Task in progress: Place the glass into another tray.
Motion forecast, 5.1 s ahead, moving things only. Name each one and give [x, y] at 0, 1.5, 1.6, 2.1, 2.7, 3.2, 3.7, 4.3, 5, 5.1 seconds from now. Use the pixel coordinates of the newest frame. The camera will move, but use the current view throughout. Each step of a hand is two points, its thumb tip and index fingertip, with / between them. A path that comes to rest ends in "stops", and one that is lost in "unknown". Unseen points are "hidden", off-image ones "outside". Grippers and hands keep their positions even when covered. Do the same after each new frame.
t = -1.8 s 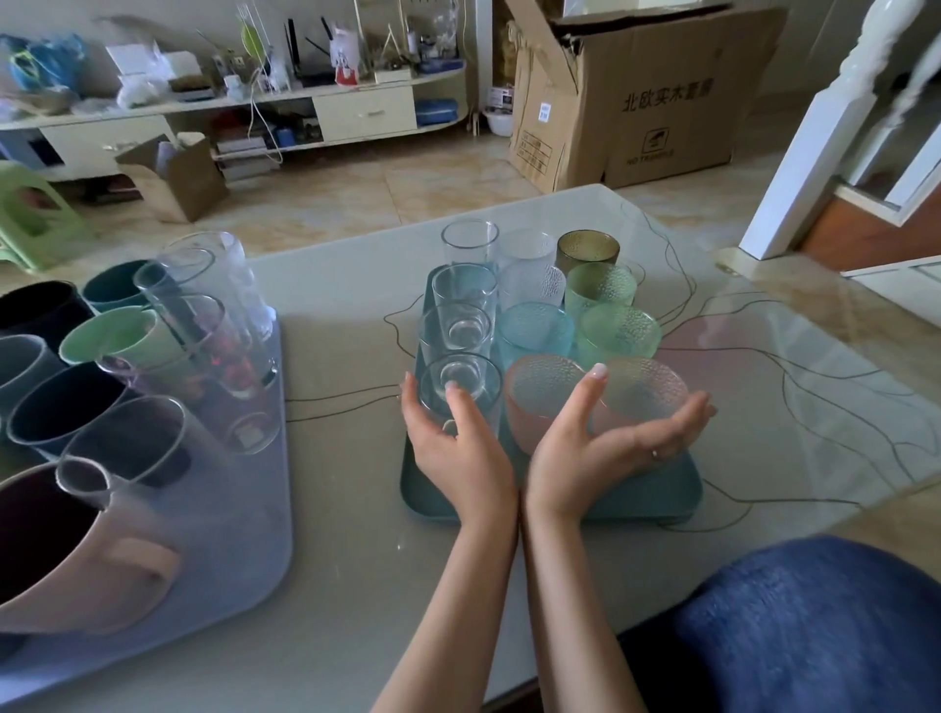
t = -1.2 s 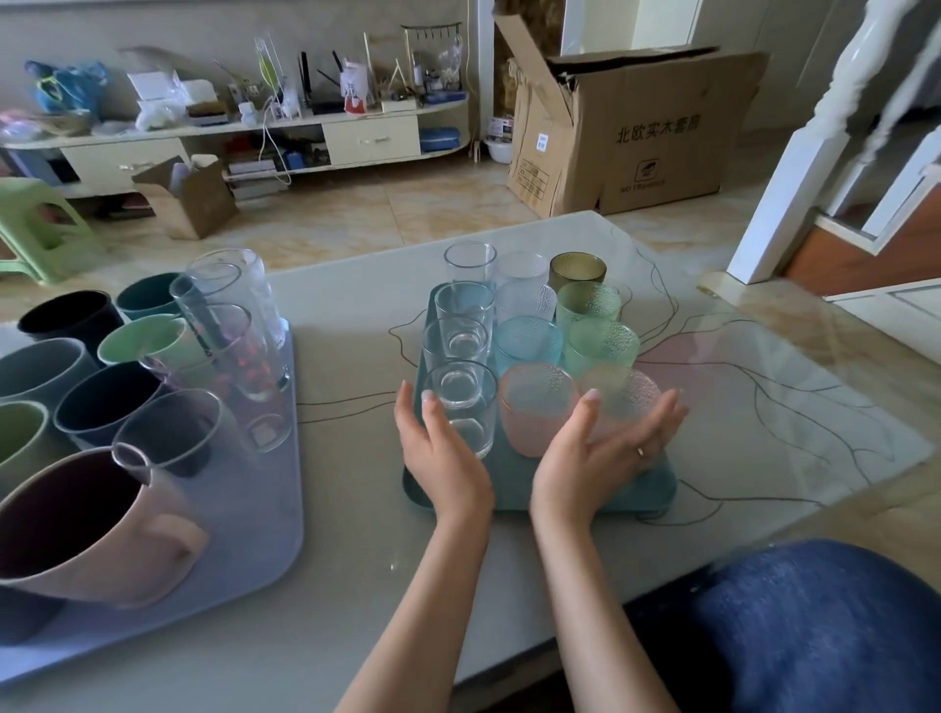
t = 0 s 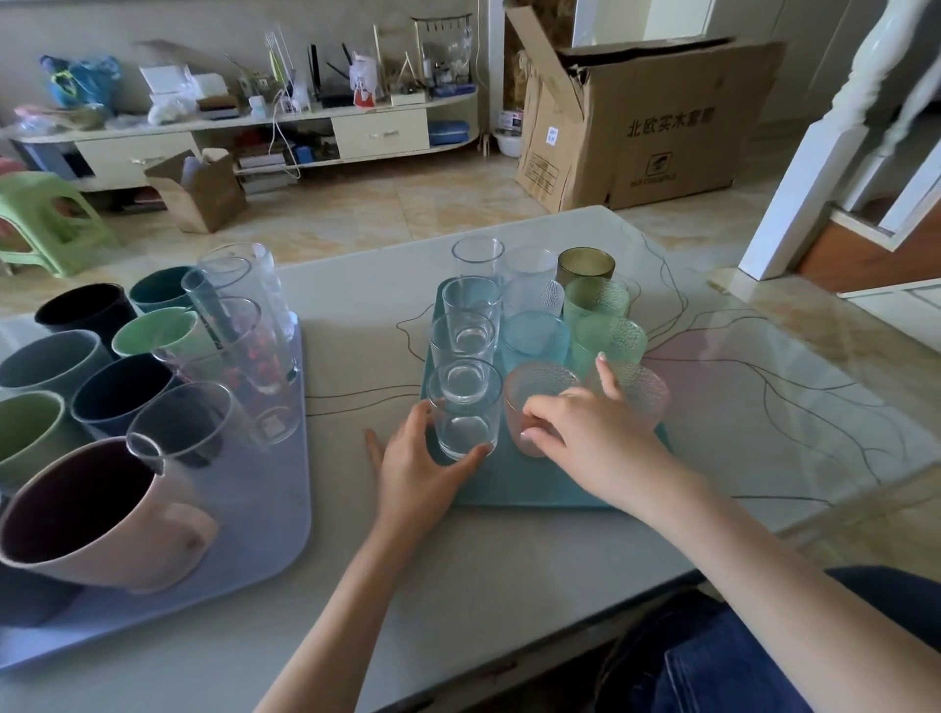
left hand: [491, 444]/[449, 406] [437, 400]/[430, 378] [413, 365]/[415, 347] [446, 339]/[455, 319] [455, 337]/[457, 318] [455, 338]/[457, 319] [453, 339]/[453, 318] [414, 336]/[417, 322] [439, 342]/[445, 327] [439, 341]/[445, 327]
right hand: [525, 417]/[536, 422] [603, 335]/[596, 337] [602, 318]/[593, 322] [566, 346]/[587, 360] [544, 342]/[542, 346] [541, 341]/[533, 350] [531, 343]/[521, 351] [626, 295]/[608, 298] [640, 337]/[641, 347] [632, 329]/[644, 343]

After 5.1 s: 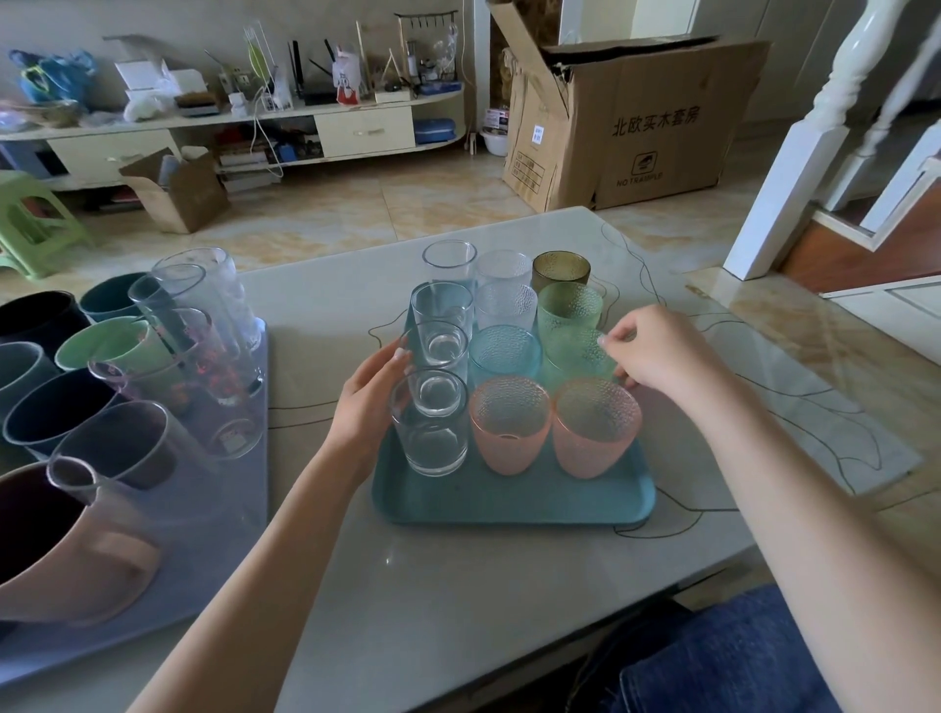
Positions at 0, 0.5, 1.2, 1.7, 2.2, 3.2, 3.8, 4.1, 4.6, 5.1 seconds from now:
amber glass: [560, 269] [560, 269] [560, 269] [560, 269] [560, 269] hidden hidden [551, 268] [542, 270] [531, 251]
left hand: [404, 351]/[412, 337] [421, 286]/[416, 291] [408, 294]/[415, 291] [389, 297]/[394, 301] [394, 363]/[408, 365] [430, 253]/[437, 258] [421, 248]/[422, 262] [384, 296]/[393, 294] [418, 341]/[418, 326] [402, 354]/[410, 335]
right hand: [604, 337]/[617, 352] [557, 279]/[541, 281] [516, 303]/[489, 302] [575, 271]/[556, 268] [606, 305]/[591, 313] [525, 268]/[507, 274] [518, 262]/[491, 264] [564, 261]/[560, 265] [552, 276]/[544, 275] [608, 359]/[617, 371]

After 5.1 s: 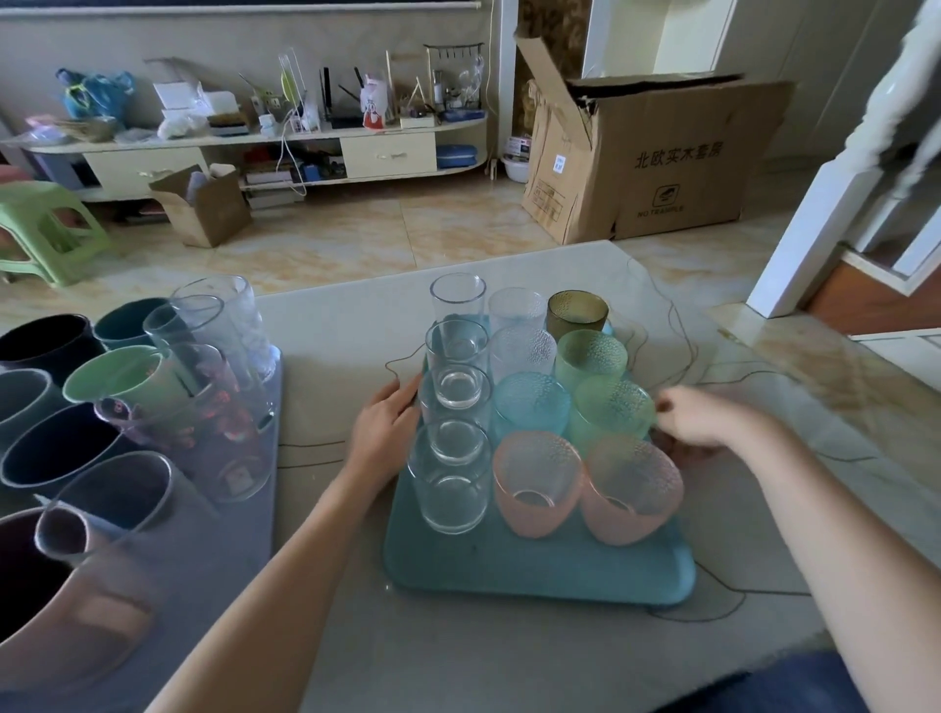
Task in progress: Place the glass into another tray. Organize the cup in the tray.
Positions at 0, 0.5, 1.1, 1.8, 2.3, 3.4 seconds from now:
teal tray: [537, 478] [540, 469] [559, 419] [574, 376] stops
lavender tray: [125, 537] [125, 537] [125, 537] [125, 537] [125, 537] [185, 536]
left hand: [421, 396]/[428, 372] [407, 451]/[411, 408] [445, 424]/[435, 387] [338, 450]/[372, 422] outside outside
right hand: [639, 410]/[648, 423] [633, 481]/[684, 498] [678, 398]/[672, 411] [718, 374]/[677, 367] [315, 491]/[305, 501] [305, 506]/[284, 522]

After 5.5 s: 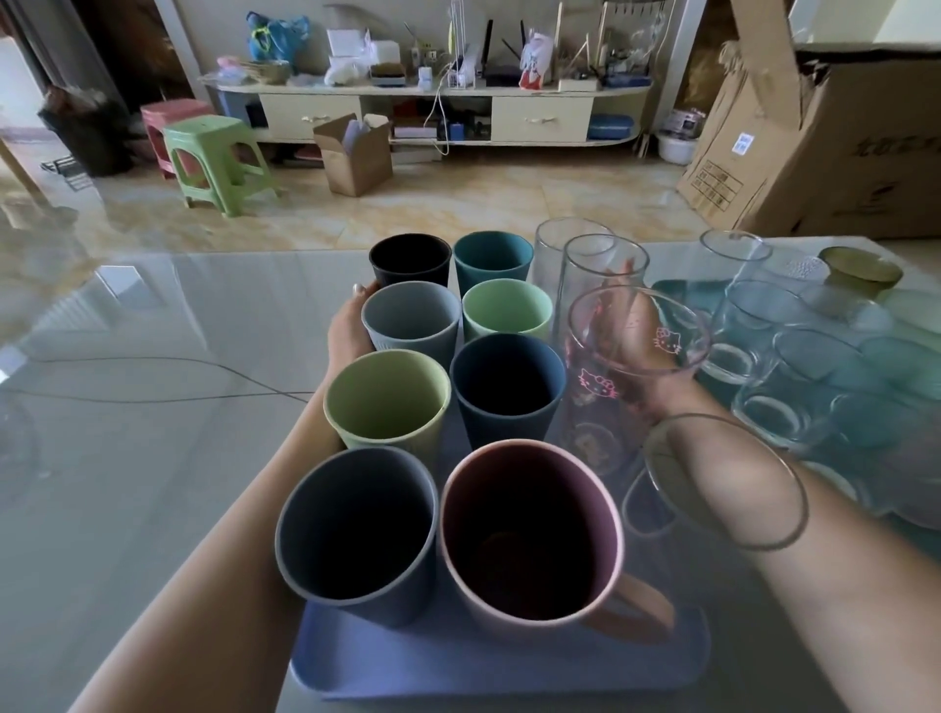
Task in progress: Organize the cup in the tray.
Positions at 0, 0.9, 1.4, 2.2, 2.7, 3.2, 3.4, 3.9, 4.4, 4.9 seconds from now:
dark grey cup: [360, 537] [360, 537] [360, 537] [360, 537] [367, 526] [379, 521] [377, 522] [349, 584] [364, 544] [371, 538]
pink mug: [532, 541] [532, 541] [532, 541] [532, 541] [532, 541] [537, 515] [537, 518] [522, 538] stops

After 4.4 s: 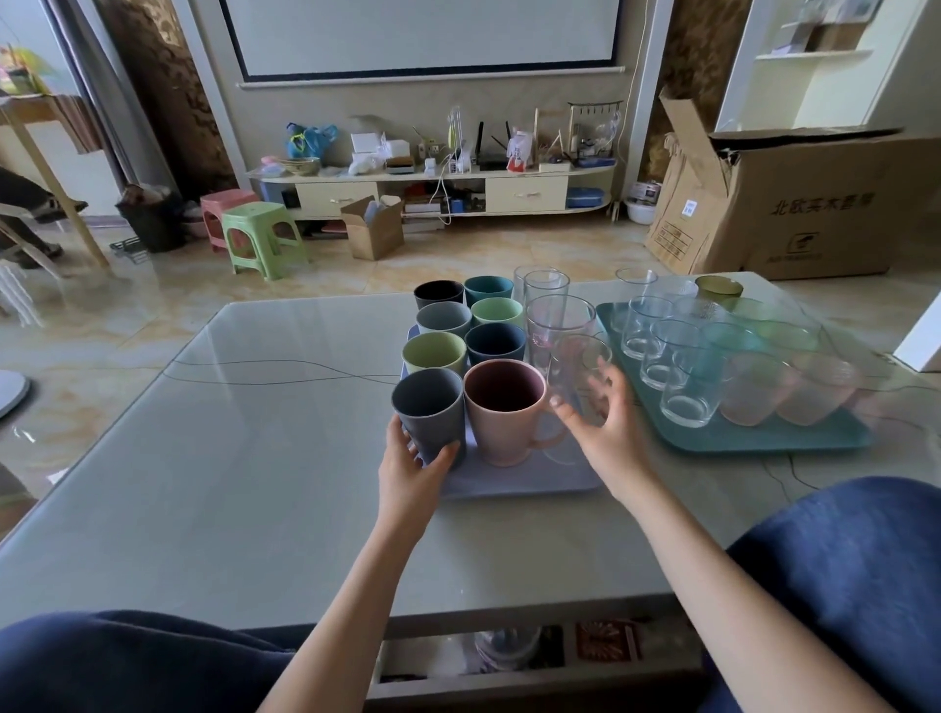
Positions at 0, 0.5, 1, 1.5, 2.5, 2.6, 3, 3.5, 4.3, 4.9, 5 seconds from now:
navy blue cup: [496, 343] [496, 343] [496, 343] [496, 343] [483, 346] [482, 346] [477, 347] [476, 349] [493, 349] stops
mint green cup: [497, 310] [497, 310] [497, 310] [497, 310] [497, 310] [497, 310] [497, 310] [497, 310] [485, 313] [480, 314] [477, 314]
left hand: [456, 444]/[419, 407] [457, 441]/[418, 407] [457, 443]/[409, 396] [448, 449]/[396, 397] [399, 332]/[387, 346] [414, 345]/[405, 352] [398, 353]/[402, 343] [397, 358]/[398, 357] [418, 329]/[435, 310] [410, 329]/[414, 327] [409, 329]/[412, 327]
right hand: [551, 400]/[594, 362] [561, 402]/[597, 361] [560, 436]/[567, 418] [551, 437]/[558, 427] [482, 345]/[479, 345] [478, 351]/[474, 350] [484, 352]/[479, 354] [484, 354]/[478, 356] [510, 304]/[498, 312] [506, 311]/[489, 322] [506, 310]/[487, 322]

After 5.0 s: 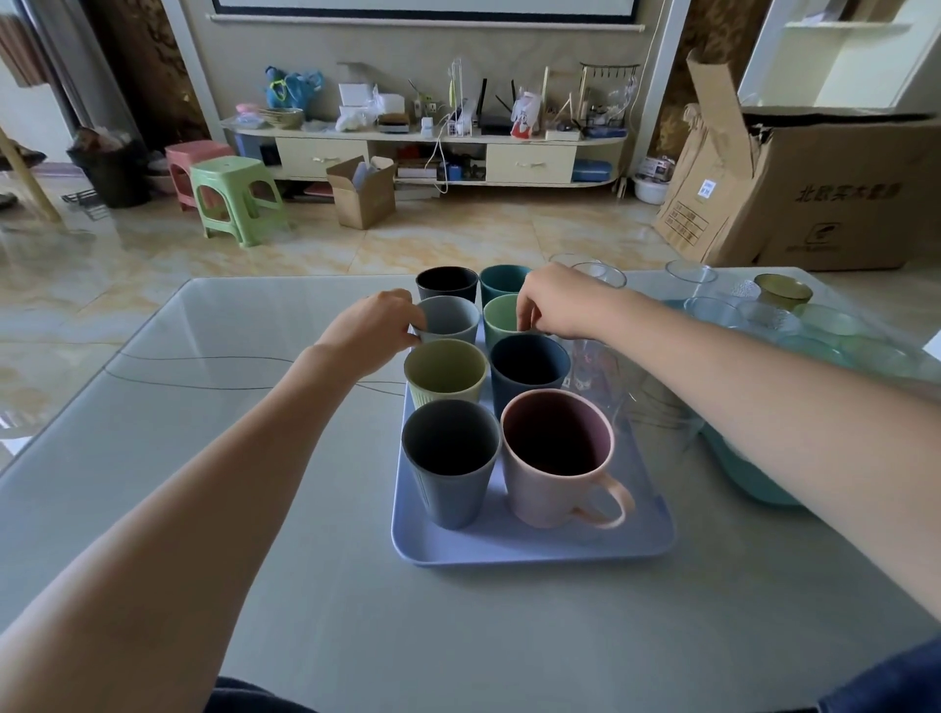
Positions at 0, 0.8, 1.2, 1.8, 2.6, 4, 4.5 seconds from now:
left hand: [420, 333]/[423, 329] [416, 334]/[418, 332] [401, 329]/[432, 287] [423, 264]/[441, 285] [423, 272]/[432, 293] [394, 301]/[393, 310] [405, 388]/[415, 382]
right hand: [547, 315]/[520, 328] [549, 309]/[517, 328] [559, 278]/[522, 297] [499, 281]/[500, 289] [494, 288]/[489, 291] [562, 265]/[572, 260] [554, 284]/[575, 263]

